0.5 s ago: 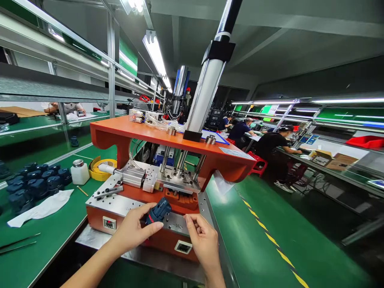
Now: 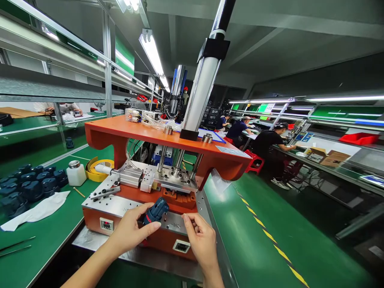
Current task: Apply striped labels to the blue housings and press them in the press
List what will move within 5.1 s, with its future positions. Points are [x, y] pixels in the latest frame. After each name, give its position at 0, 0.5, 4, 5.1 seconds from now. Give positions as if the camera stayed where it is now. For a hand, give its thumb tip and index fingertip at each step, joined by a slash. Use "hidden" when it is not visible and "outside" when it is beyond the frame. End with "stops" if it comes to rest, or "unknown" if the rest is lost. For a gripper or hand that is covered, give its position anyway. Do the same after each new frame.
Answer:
left hand: [159, 222]/[159, 206] [159, 221]/[158, 206] outside unknown
right hand: [185, 216]/[184, 223] [186, 216]/[183, 222] outside outside

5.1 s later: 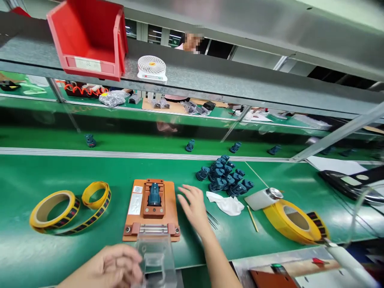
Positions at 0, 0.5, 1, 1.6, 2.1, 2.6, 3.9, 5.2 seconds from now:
black tweezers: [210, 218] [197, 203] [210, 192] [119, 181] [125, 181] [174, 176] [174, 177] [202, 205]
yellow roll of striped labels: [55, 211] [55, 211] [54, 212] [46, 215] [46, 217] [57, 209] stops
clear hinged jig cover: [155, 258] [154, 212] [154, 212] [154, 212] [154, 212] [154, 212] [154, 212] [156, 256]
left hand: [123, 269]/[140, 257] [131, 202]/[134, 195] [111, 191]/[110, 185] [87, 201]/[87, 201] [89, 194]/[98, 196] [120, 185]/[112, 177] [156, 234]/[159, 208] [143, 259]/[156, 239]
right hand: [181, 196]/[179, 189] [203, 211]/[203, 207] [209, 205]/[208, 200] [111, 184]/[116, 181] [116, 185]/[119, 186] [166, 180]/[167, 181] [165, 182]/[167, 183] [162, 208]/[154, 202]

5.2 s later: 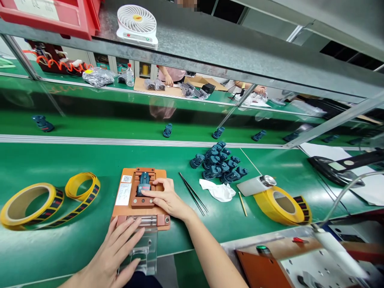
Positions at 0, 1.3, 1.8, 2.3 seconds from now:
blue plastic housing: [144, 183] [148, 179] [150, 178] [141, 182]
clear hinged jig cover: [143, 248] [136, 256] stops
left hand: [130, 249]/[143, 230] [144, 166]/[149, 159] [147, 167]/[153, 157] [149, 165]/[143, 173]
right hand: [151, 198]/[143, 192] [146, 195]/[153, 179] [157, 176]/[158, 185] [147, 181]/[142, 188]

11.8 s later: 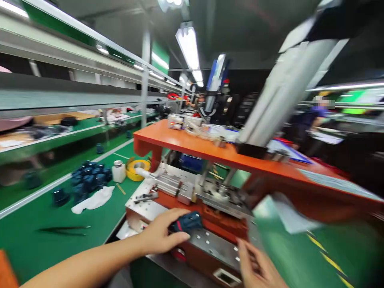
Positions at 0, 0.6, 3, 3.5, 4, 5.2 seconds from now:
right hand: [240, 245]/[241, 242] [239, 228]/[236, 216] unknown

